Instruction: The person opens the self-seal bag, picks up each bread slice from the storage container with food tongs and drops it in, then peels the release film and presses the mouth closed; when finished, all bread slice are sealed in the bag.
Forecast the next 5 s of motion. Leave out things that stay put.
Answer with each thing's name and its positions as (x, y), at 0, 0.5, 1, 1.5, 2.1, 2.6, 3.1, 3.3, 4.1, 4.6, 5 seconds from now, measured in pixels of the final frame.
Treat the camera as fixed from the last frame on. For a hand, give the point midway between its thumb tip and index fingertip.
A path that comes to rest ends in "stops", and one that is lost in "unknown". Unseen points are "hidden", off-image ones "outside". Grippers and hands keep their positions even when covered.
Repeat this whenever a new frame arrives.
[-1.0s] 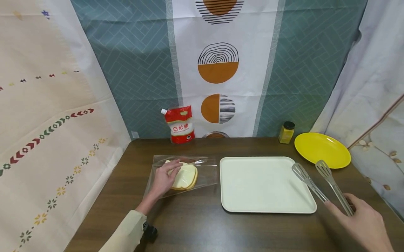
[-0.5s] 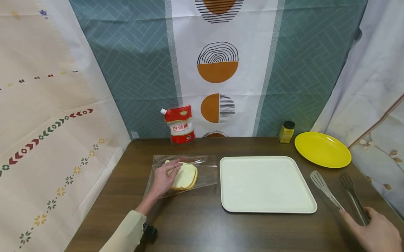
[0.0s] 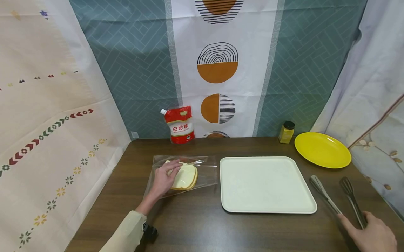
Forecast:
right hand: (355, 217) (352, 218) (352, 219) (335, 207) (220, 211) (201, 194) (198, 186) (200, 184) stops

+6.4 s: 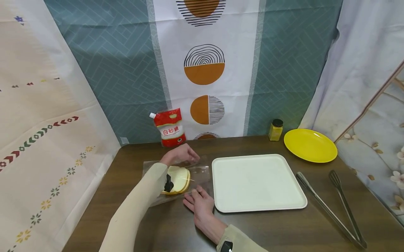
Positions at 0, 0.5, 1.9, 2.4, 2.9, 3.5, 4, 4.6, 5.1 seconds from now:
clear self-seal bag with bread slices: (177, 180) (176, 180) (190, 195) (208, 193) (217, 200) (227, 207) (229, 206) stops
thin translucent release film strip: hidden hidden (192, 157) (206, 159) (222, 165) (226, 168) (229, 171) (233, 173) (233, 175)
left hand: (194, 160) (189, 155) (159, 168) (164, 174) (176, 180) (187, 189) (190, 191) (194, 192) (196, 189)
right hand: (193, 189) (195, 185) (215, 181) (240, 175) (256, 177) (263, 185) (265, 184) (271, 187) (272, 183)

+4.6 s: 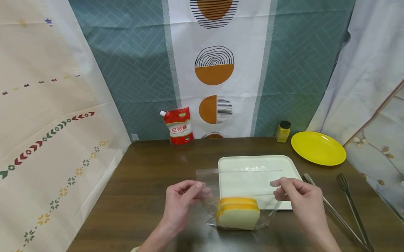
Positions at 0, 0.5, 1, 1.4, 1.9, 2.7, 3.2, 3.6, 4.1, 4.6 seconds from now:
thin translucent release film strip: (240, 169) (240, 171) (243, 173) (251, 175) (253, 175) (259, 177) (261, 181) (258, 179) (240, 172) (245, 170)
right hand: (277, 184) (277, 180) (243, 182) (205, 179) (203, 178) (205, 183) (210, 179) (212, 176) (225, 163) (254, 150)

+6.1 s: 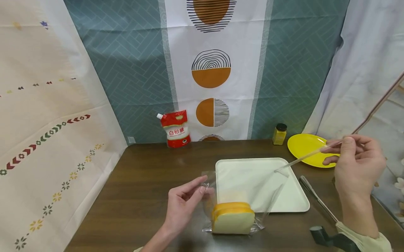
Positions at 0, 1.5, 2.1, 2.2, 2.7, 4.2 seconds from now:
thin translucent release film strip: (299, 160) (317, 164) (331, 171) (329, 172) (316, 195) (307, 231)
right hand: (344, 136) (384, 139) (385, 143) (382, 145) (361, 177) (326, 206)

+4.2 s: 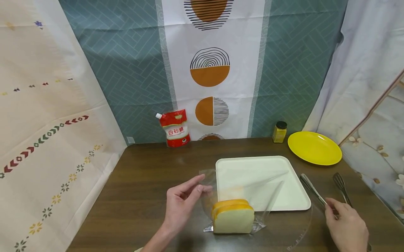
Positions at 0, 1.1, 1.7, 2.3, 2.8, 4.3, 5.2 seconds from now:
right hand: (327, 204) (274, 181) (274, 177) (275, 177) (275, 180) (278, 184) (277, 186)

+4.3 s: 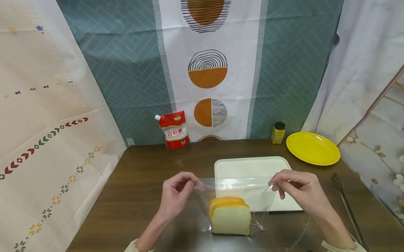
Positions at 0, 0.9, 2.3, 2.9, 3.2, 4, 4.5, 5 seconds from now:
left hand: (194, 181) (194, 180) (198, 180) (196, 179) (195, 177) (201, 185) (203, 187) (203, 191)
right hand: (274, 184) (273, 186) (275, 187) (270, 185) (271, 180) (245, 187) (212, 193) (214, 194)

